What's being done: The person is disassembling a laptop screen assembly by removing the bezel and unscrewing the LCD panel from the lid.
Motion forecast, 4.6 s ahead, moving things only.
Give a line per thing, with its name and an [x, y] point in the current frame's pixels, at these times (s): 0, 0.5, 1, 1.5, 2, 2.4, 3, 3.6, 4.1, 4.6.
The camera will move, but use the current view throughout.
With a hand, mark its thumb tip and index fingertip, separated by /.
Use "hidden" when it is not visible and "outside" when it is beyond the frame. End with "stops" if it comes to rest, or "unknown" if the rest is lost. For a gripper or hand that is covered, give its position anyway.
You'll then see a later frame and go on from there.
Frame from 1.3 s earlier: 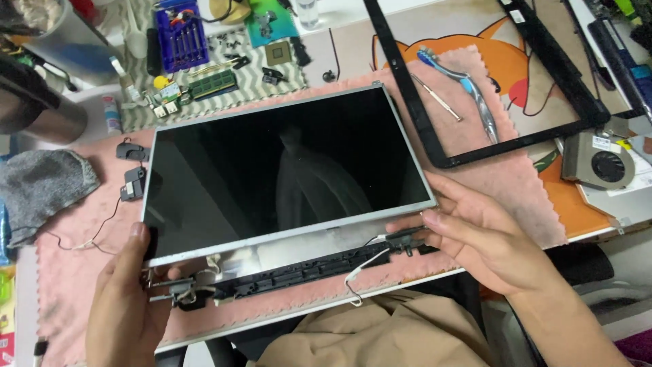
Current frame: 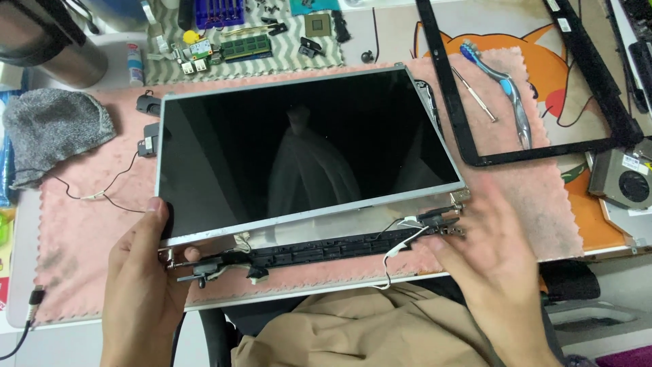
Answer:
LCD panel with hinges: [304, 155] [287, 153] [286, 150] [288, 158] [287, 153] [288, 152] [290, 150] [219, 103] [275, 123] [297, 102]
white and black antenna cable: [388, 257] [419, 260] [443, 282] [422, 275] [443, 285] [435, 294] [430, 293] [433, 275] [441, 283] [441, 283]
left hand: [159, 202]/[184, 211] [144, 215]/[164, 242] [140, 213]/[157, 228] [150, 219]/[172, 232] [143, 216]/[163, 219] [142, 217]/[164, 229] [151, 222]/[173, 229] [92, 217]/[119, 203] [122, 200]/[153, 204] [53, 148]/[106, 140]
right hand: [433, 247]/[474, 176] [421, 233]/[427, 232] [429, 245]/[436, 244] [419, 229]/[430, 229] [448, 237]/[450, 246] [438, 245]/[436, 260] [431, 239]/[429, 267] [451, 224]/[455, 247] [508, 169]/[493, 149] [540, 66]/[499, 58]

